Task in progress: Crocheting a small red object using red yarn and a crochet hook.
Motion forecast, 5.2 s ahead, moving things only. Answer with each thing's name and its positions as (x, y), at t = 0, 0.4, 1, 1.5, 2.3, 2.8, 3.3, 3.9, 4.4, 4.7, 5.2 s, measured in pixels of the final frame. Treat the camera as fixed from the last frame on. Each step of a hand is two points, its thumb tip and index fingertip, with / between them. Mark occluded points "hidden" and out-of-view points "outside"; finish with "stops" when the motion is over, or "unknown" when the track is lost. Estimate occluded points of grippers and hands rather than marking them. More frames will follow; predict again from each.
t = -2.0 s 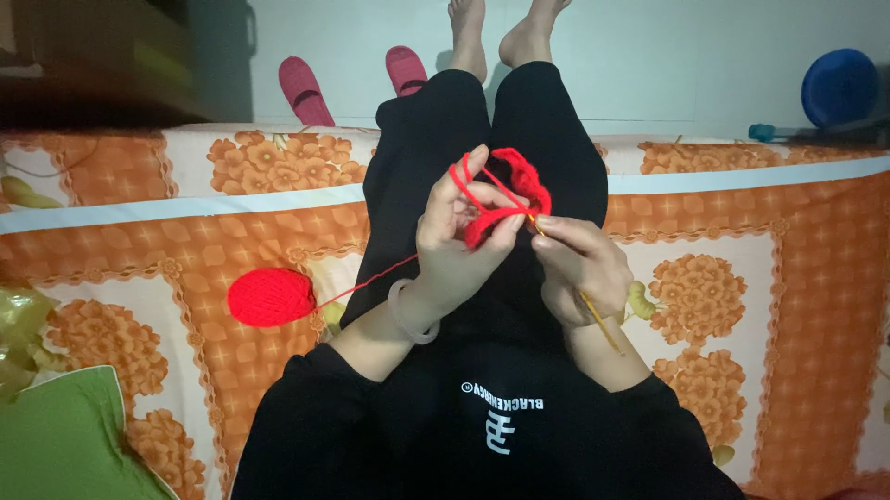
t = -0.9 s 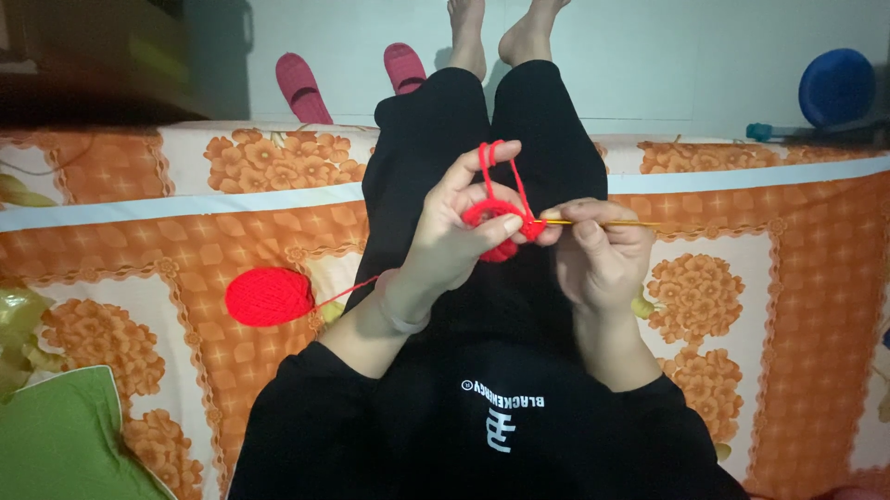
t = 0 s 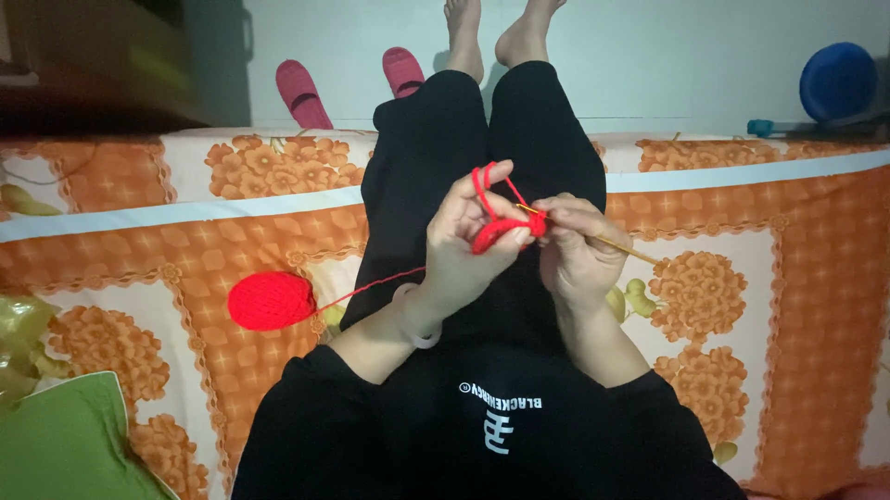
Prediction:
gold crochet hook: (590, 235) (597, 232) (608, 225) (610, 220) (591, 242) (592, 251) (588, 255) (585, 249) (594, 244) (605, 242) (616, 248)
left hand: (531, 232)/(504, 165) (526, 225)/(504, 162) (517, 226)/(503, 159) (527, 230)/(504, 155) (532, 225)/(514, 177) (529, 219)/(490, 164) (526, 215)/(496, 160) (533, 213)/(493, 151) (537, 222)/(497, 143) (528, 221)/(498, 149) (522, 233)/(512, 151)
right hand: (558, 224)/(555, 213) (556, 223)/(553, 216) (565, 220)/(556, 218) (569, 214)/(563, 210) (555, 228)/(562, 220) (550, 219)/(559, 215) (533, 229)/(546, 227) (541, 218)/(551, 218) (549, 225)/(558, 223) (559, 225)/(564, 222) (569, 230)/(566, 235)

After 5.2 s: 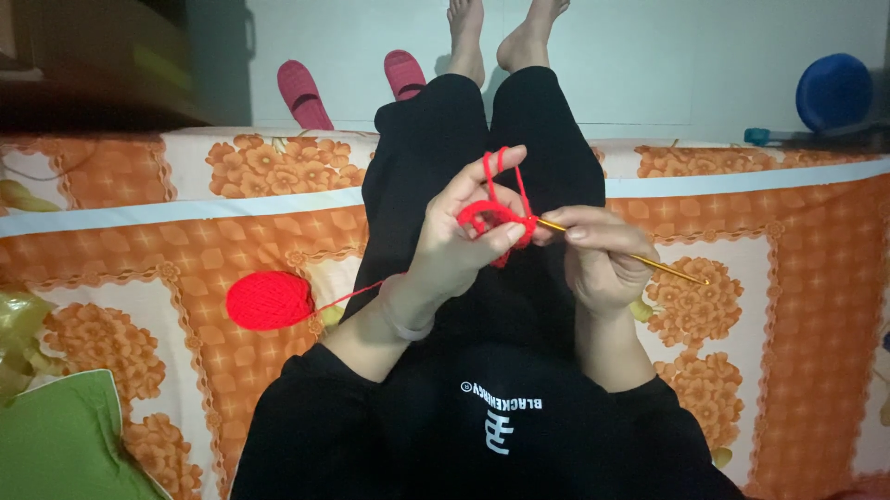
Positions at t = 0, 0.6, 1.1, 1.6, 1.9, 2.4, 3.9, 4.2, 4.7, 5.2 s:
gold crochet hook: (619, 251) (608, 216) (593, 223) (616, 215) (616, 216) (625, 218) (624, 213) (615, 210) (624, 211) (627, 247)
small red crochet piece: (498, 222) (510, 235) (516, 227) (526, 234) (525, 239) (532, 231) (523, 220) (517, 219) (509, 217) (508, 213)
left hand: (526, 236)/(517, 154) (527, 238)/(539, 172) (548, 230)/(522, 164) (499, 225)/(511, 201) (485, 216)/(505, 213) (488, 192)/(512, 188) (537, 224)/(522, 158) (525, 217)/(519, 160) (518, 212)/(514, 160) (518, 217)/(501, 162)
right hand: (572, 233)/(569, 238) (582, 223)/(578, 225) (575, 222)/(570, 218) (587, 218)/(585, 220) (590, 218)/(586, 222) (603, 221)/(601, 222) (586, 212)/(581, 208) (582, 208)/(576, 205) (582, 209)/(576, 212) (562, 225)/(554, 226)

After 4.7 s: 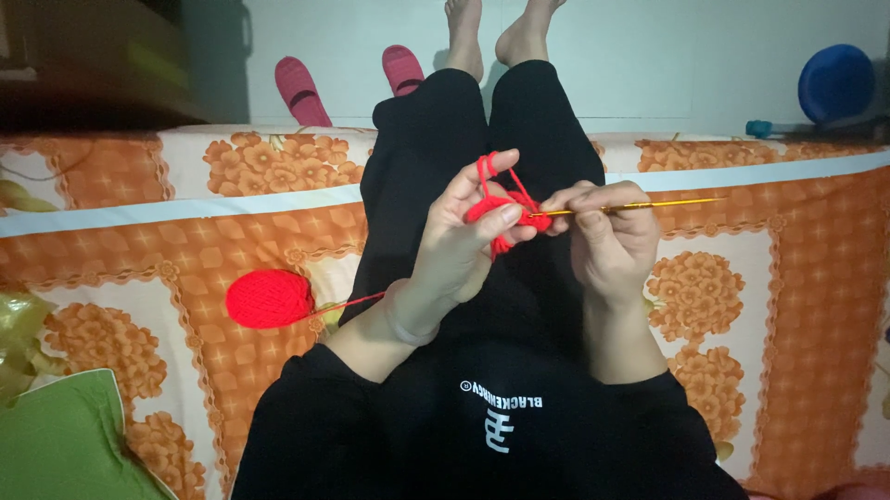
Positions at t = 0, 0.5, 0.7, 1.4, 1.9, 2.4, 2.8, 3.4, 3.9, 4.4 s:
gold crochet hook: (623, 207) (626, 244) (599, 269) (555, 261) (606, 259) (596, 210) (590, 231) (596, 232) (590, 242) (581, 241)
left hand: (516, 209)/(512, 156) (516, 214)/(499, 158) (510, 210)/(489, 152) (529, 214)/(490, 158) (514, 210)/(503, 176) (514, 211)/(500, 155) (528, 223)/(512, 169) (531, 220)/(521, 173) (521, 212)/(507, 167) (518, 205)/(498, 148)
right hand: (581, 206)/(575, 208) (560, 222)/(552, 223) (544, 232)/(535, 237) (525, 230)/(521, 227) (554, 228)/(547, 224) (572, 212)/(560, 203) (559, 221)/(559, 210) (565, 223)/(565, 212) (550, 213)/(558, 203) (553, 226)/(562, 210)

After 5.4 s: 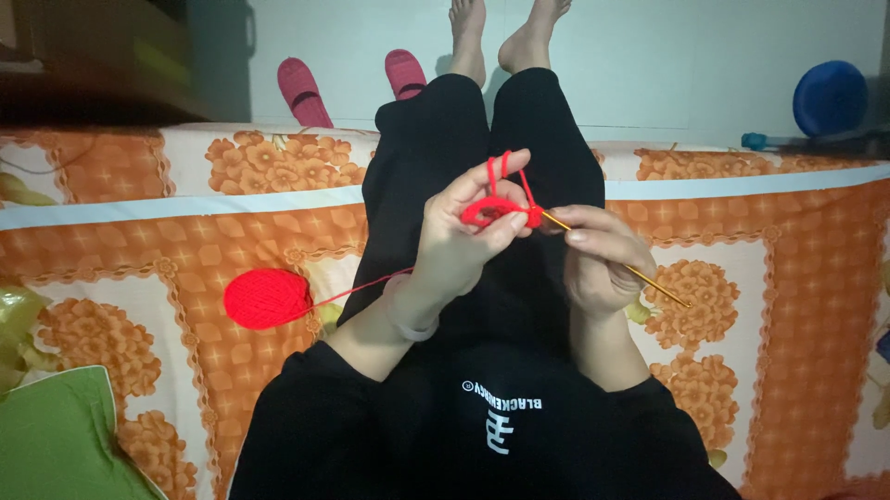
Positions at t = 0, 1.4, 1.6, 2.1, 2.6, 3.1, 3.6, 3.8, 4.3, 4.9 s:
gold crochet hook: (613, 258) (629, 240) (633, 245) (626, 246) (619, 215) (610, 277) (629, 299) (625, 285) (625, 258) (626, 225)
small red crochet piece: (503, 212) (502, 229) (502, 223) (499, 229) (501, 229) (523, 239) (548, 258) (550, 256) (537, 250) (532, 224)
left hand: (530, 219)/(521, 156) (515, 235)/(546, 178) (530, 237)/(541, 172) (525, 238)/(551, 180) (518, 241)/(558, 193) (553, 252)/(556, 195) (577, 267)/(580, 217) (579, 257)/(579, 209) (563, 246)/(552, 205) (541, 234)/(531, 186)
right hand: (577, 236)/(568, 241) (595, 236)/(581, 237) (594, 237)/(582, 239) (585, 238)/(573, 240) (591, 222)/(581, 225) (571, 269)/(577, 265) (586, 281)/(605, 282) (585, 263)/(602, 267) (574, 234)/(588, 242) (587, 215)/(601, 216)

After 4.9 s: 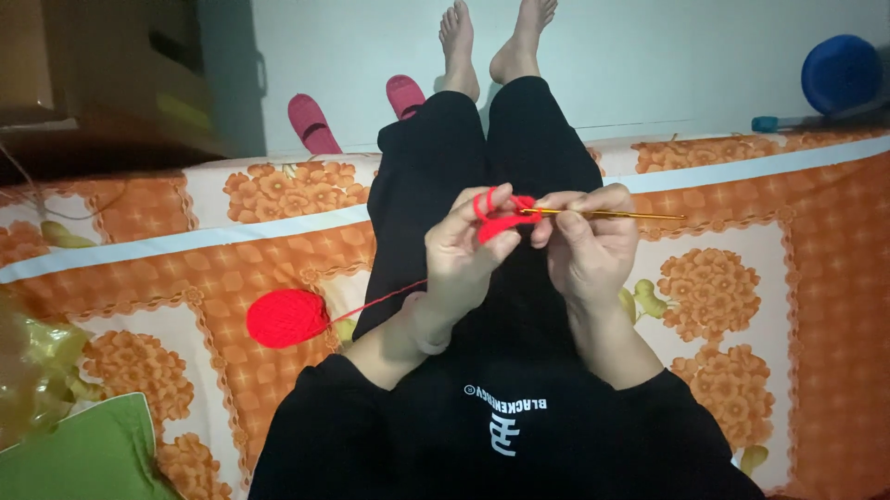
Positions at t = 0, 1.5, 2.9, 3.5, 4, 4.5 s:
gold crochet hook: (602, 214) (633, 214) (624, 220) (610, 220) (610, 214) (617, 213)
small red crochet piece: (509, 222) (526, 233) (507, 215) stops
left hand: (517, 230)/(503, 184) (470, 196)/(503, 208) (519, 248)/(509, 164) (528, 235)/(495, 164) (507, 221)/(492, 170) (506, 218)/(493, 165)
right hand: (563, 208)/(577, 208) (586, 218)/(600, 217) (571, 224)/(584, 222) (563, 218)/(575, 217) (570, 210)/(584, 209) (562, 217)/(576, 215)

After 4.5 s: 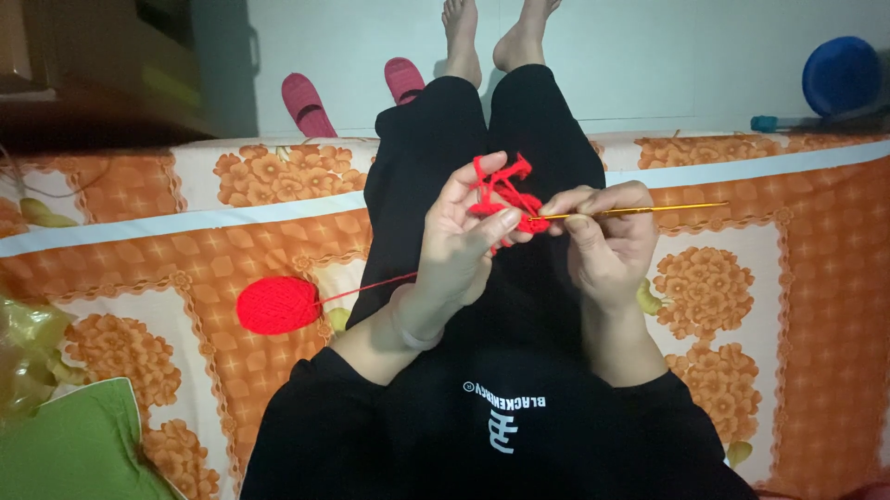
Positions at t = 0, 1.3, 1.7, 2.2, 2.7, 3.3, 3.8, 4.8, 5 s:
gold crochet hook: (629, 211) (610, 204) (615, 201) (634, 214) (628, 261) (628, 254) (617, 205) (638, 252) (637, 263)
left hand: (514, 212)/(501, 157) (516, 221)/(494, 158) (510, 216)/(492, 158) (514, 218)/(492, 161) (523, 230)/(490, 167) stops
right hand: (571, 214)/(586, 213) (578, 202)/(589, 202) (576, 204)/(586, 201) (570, 214)/(584, 216) (553, 233)/(569, 238) (562, 229)/(574, 234) (576, 206)/(587, 208) (566, 230)/(579, 240) (562, 236)/(573, 243)

